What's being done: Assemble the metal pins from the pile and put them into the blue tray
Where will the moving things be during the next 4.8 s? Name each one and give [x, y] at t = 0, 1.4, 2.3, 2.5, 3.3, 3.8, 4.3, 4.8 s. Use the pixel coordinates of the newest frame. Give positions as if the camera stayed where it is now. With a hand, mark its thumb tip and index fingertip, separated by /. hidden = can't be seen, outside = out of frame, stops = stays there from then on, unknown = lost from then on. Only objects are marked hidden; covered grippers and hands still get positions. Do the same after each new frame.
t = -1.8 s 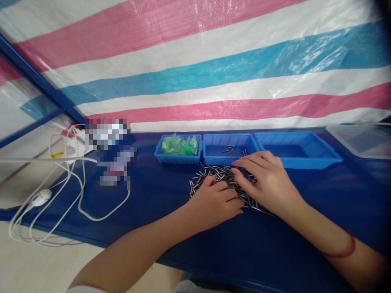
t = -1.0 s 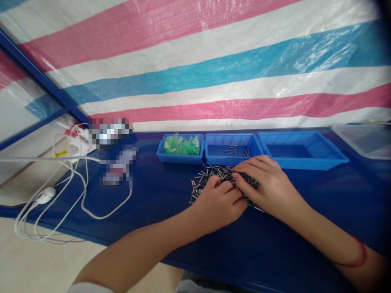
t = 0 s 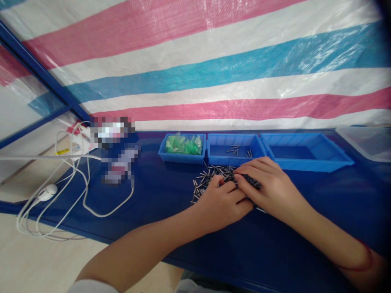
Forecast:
left hand: [249, 204]/[246, 205] [233, 179]/[232, 167] [232, 176]/[232, 176] [233, 178]/[235, 177] [245, 209]/[241, 203] [247, 198]/[241, 195] [237, 179]/[232, 175] [235, 177]/[232, 175]
right hand: [238, 177]/[234, 178] [235, 174]/[233, 185] [236, 177]/[235, 176] [239, 181]/[235, 176] [246, 168]/[242, 158] [247, 175]/[240, 176] [237, 180]/[233, 186] [235, 178]/[232, 182]

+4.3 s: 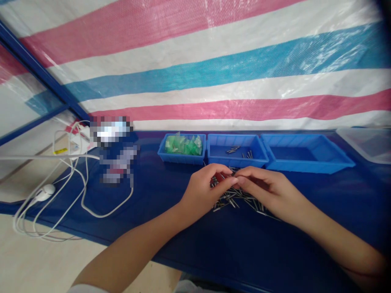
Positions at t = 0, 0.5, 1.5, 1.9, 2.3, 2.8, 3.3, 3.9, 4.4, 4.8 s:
left hand: [237, 181]/[232, 176] [235, 178]/[233, 176] [254, 221]/[251, 210] [249, 210]/[250, 204] [250, 211]/[242, 206] [230, 176]/[232, 175] [235, 179]/[230, 175] [232, 176]/[232, 174] [233, 179]/[235, 176] [252, 222]/[248, 210]
right hand: [237, 181]/[233, 187] [235, 179]/[232, 183] [247, 159]/[245, 152] [247, 167]/[243, 161] [245, 169]/[241, 165] [235, 181]/[231, 183] [234, 178]/[231, 185] [233, 179]/[232, 184] [242, 173]/[240, 169] [242, 158]/[242, 149]

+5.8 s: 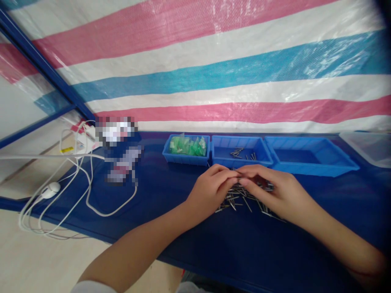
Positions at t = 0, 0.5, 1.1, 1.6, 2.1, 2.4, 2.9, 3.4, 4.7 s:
metal pin: [239, 177] [229, 162] [234, 176] [234, 175] [243, 179] [239, 175] [240, 176] [229, 148] hidden
left hand: [239, 181]/[242, 178] [224, 163]/[224, 162] [231, 179]/[235, 178] [227, 178]/[234, 177] [244, 187]/[242, 178] [237, 178]/[237, 176] [235, 177]/[237, 180] [229, 182]/[233, 179] [241, 189]/[239, 188]
right hand: [243, 183]/[237, 176] [251, 172]/[246, 168] [252, 199]/[246, 206] [250, 197]/[247, 206] [244, 181]/[240, 183] [241, 181]/[235, 181] [244, 185]/[242, 179] [238, 148]/[234, 143] [243, 185]/[240, 181]

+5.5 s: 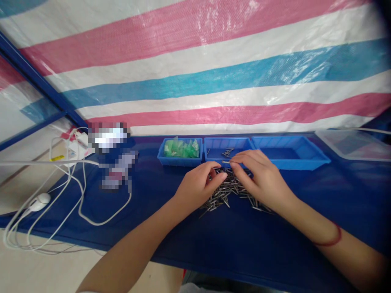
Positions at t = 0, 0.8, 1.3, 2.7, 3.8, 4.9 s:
left hand: [225, 176]/[222, 170] [230, 195]/[226, 192] [227, 176]/[228, 180] [231, 189]/[236, 188] [231, 193]/[229, 191] [229, 177]/[229, 177]
right hand: [234, 167]/[229, 166] [237, 173]/[232, 171] [232, 178]/[228, 177] [239, 156]/[240, 152] [236, 175]/[232, 170] [233, 176]/[231, 176]

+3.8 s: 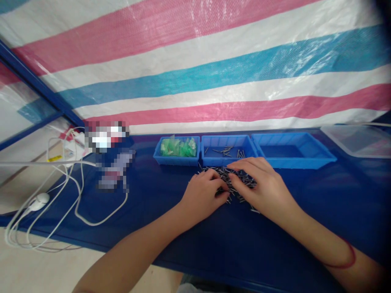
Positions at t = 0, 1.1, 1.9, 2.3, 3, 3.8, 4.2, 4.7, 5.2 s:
metal pin: hidden [226, 173] [226, 172] [211, 153] hidden hidden hidden hidden hidden
left hand: [228, 193]/[226, 191] [225, 177]/[226, 177] [224, 176]/[222, 176] [221, 181]/[223, 177] [227, 194]/[229, 192] [230, 194]/[228, 189] [232, 193]/[227, 189] [228, 176]/[227, 176] [230, 180]/[229, 177]
right hand: [233, 175]/[229, 170] [229, 176]/[227, 176] [230, 176]/[226, 177] [219, 154]/[219, 153] [238, 177]/[234, 177] [232, 184]/[230, 183] [232, 183]/[229, 183] [229, 176]/[227, 175] [233, 173]/[232, 177]

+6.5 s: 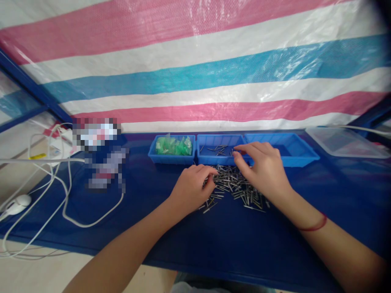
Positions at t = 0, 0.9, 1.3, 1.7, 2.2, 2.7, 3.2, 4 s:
left hand: [213, 179]/[217, 177] [218, 184]/[218, 182] [220, 196]/[216, 191] [220, 197]/[215, 194] [218, 182]/[217, 183] [223, 177]/[221, 178] [220, 177]/[218, 176] [216, 192]/[212, 193]
right hand: [235, 156]/[233, 152] [232, 172]/[225, 172] [230, 172]/[225, 173] [227, 175]/[223, 177] [224, 176]/[222, 176] [223, 174]/[223, 177] [226, 172]/[224, 174] [229, 168]/[224, 168]

